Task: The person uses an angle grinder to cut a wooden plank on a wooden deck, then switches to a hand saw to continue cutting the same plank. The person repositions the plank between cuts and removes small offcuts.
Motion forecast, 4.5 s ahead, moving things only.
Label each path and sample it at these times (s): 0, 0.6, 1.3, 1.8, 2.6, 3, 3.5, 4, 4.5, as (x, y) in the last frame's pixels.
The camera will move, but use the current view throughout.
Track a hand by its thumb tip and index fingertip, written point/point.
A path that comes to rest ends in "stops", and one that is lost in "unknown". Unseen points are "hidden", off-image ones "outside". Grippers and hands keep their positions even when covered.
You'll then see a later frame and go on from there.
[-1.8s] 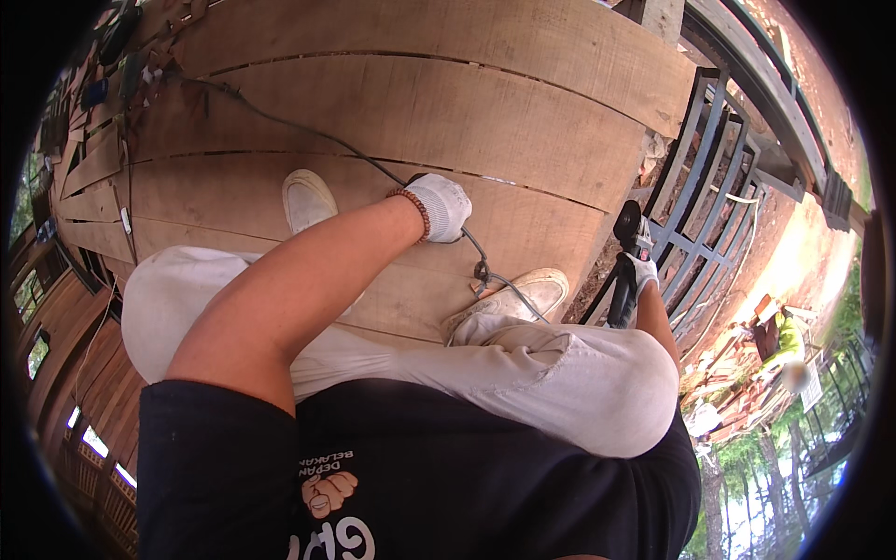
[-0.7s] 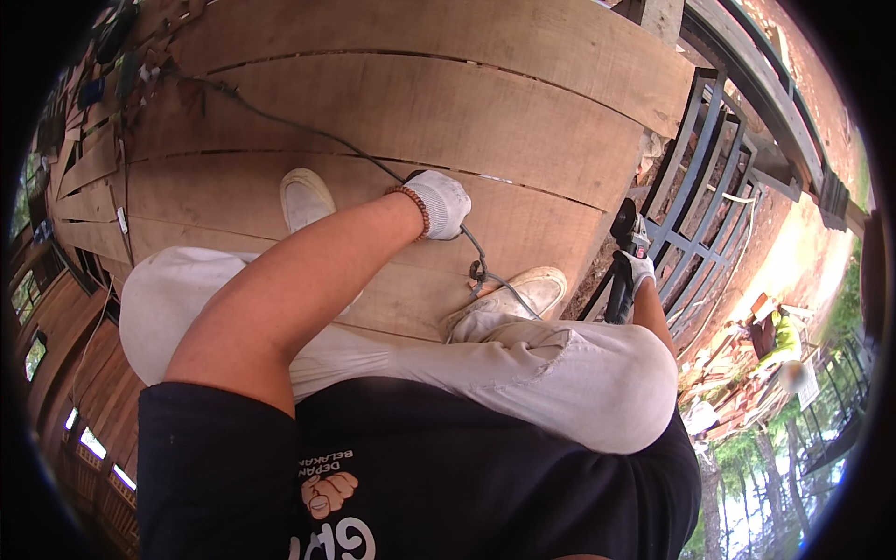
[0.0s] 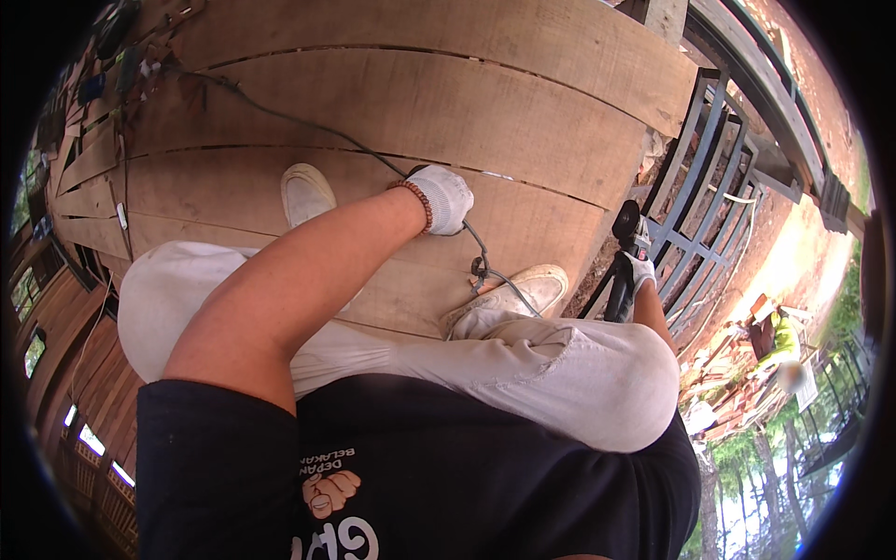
black angle grinder: (627, 256) (629, 257) (635, 262) (625, 254) (669, 200) (645, 162) (766, 272) hidden hidden
right hand: (620, 250)/(624, 252) (620, 251)/(626, 254) (627, 255)/(631, 259) (615, 251)/(622, 253) (692, 224)/(662, 186) (659, 194)/(636, 156) (765, 295)/(745, 231) unknown

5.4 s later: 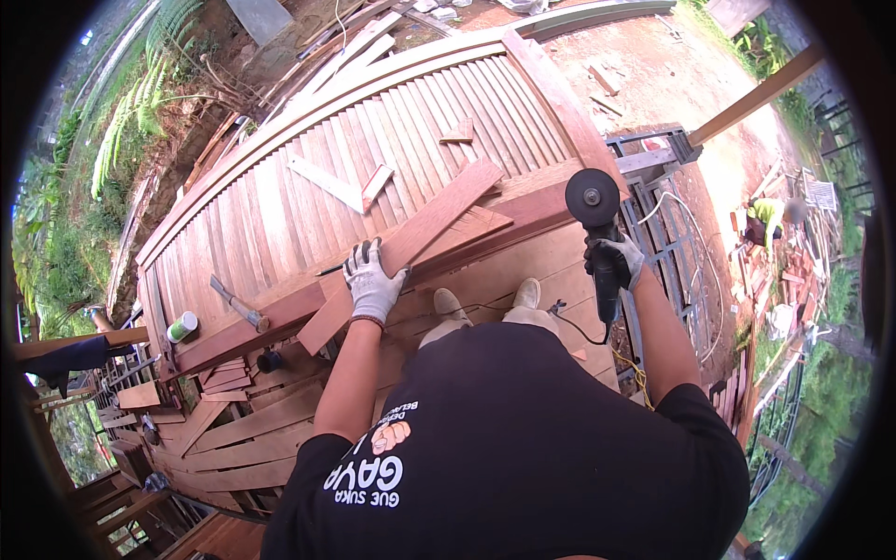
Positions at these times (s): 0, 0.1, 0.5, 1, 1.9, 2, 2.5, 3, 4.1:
black angle grinder: (601, 241) (598, 252) (583, 276) (565, 285) (562, 253) (563, 253) (558, 258) (549, 273) (548, 266)
right hand: (595, 241)/(590, 238) (590, 253)/(586, 250) (572, 277)/(575, 272) (553, 285)/(559, 282) (545, 261)/(559, 253) (546, 261)/(560, 253) (546, 261)/(551, 258) (542, 277)/(539, 272) (535, 272)/(541, 268)

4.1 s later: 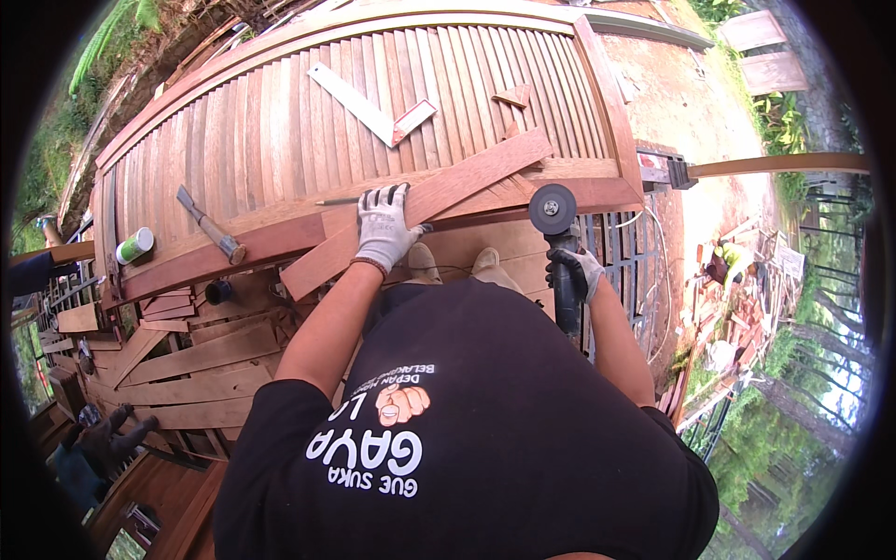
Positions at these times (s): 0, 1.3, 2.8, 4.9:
black angle grinder: (563, 252) (565, 275) (563, 273) (617, 255)
long reddish wooden plank: (417, 206) (420, 204) (419, 203) (445, 193)
left hand: (427, 228)/(401, 184) (424, 227)/(398, 184) (421, 227)/(398, 183) (593, 319)/(584, 299)
right hand: (551, 255)/(554, 252) (558, 288)/(550, 271) (546, 285)/(556, 260) (636, 271)/(608, 245)

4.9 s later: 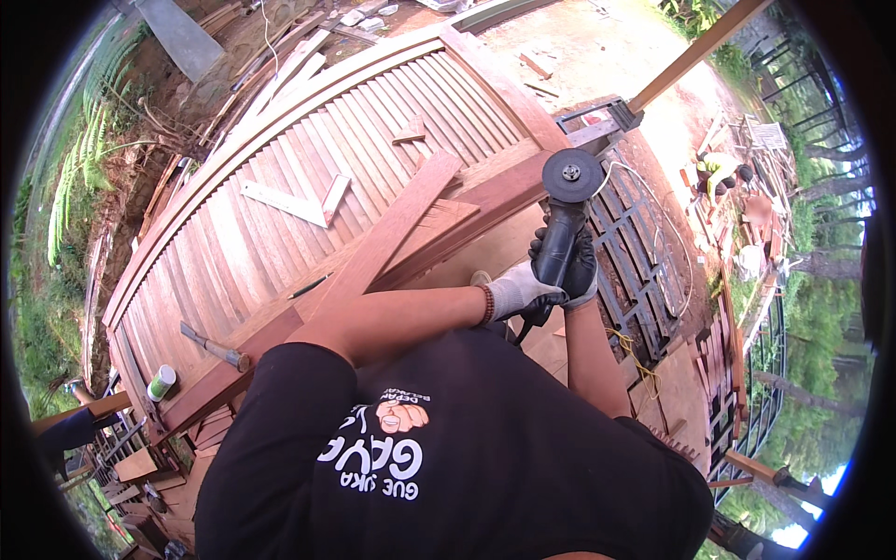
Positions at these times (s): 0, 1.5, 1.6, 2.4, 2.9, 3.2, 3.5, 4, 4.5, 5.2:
black angle grinder: (563, 224) (586, 226) (585, 228) (530, 233) (521, 228) (513, 217) (514, 216) stops
long reddish wooden plank: (381, 246) (369, 261) (370, 259) (377, 291) (394, 303) (407, 308) (420, 312) stops
left hand: (566, 296)/(554, 280) (404, 263)/(371, 236) (391, 272)/(357, 244) (391, 326)/(357, 300) (416, 334)/(380, 319) (432, 334)/(397, 331) (442, 335)/(410, 332) stops
right hand: (588, 229)/(550, 219) (578, 225)/(577, 218) (579, 227)/(579, 220) (520, 243)/(524, 237) (510, 239)/(516, 231) (504, 227)/(509, 216) (506, 229)/(508, 217) (509, 228)/(511, 217) stops

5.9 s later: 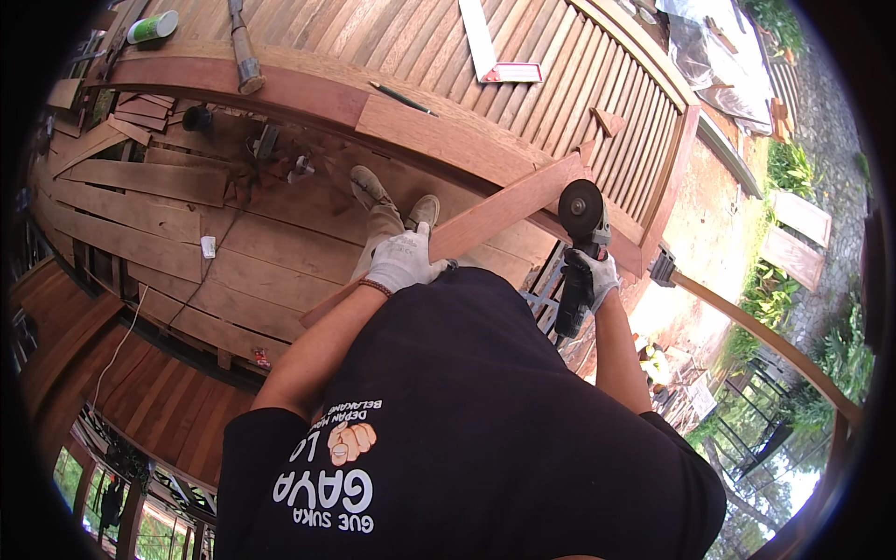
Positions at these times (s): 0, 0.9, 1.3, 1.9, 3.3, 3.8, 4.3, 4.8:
black angle grinder: (582, 249) (582, 243) (581, 242) (586, 233) (590, 224) (583, 241) (582, 241) (589, 221)
right hand: (570, 252)/(575, 248) (572, 244)/(575, 241) (571, 243)/(575, 240) (575, 231)/(579, 229) (581, 221)/(584, 217) (574, 239)/(578, 237) (571, 241)/(575, 240) (580, 217)/(581, 216)

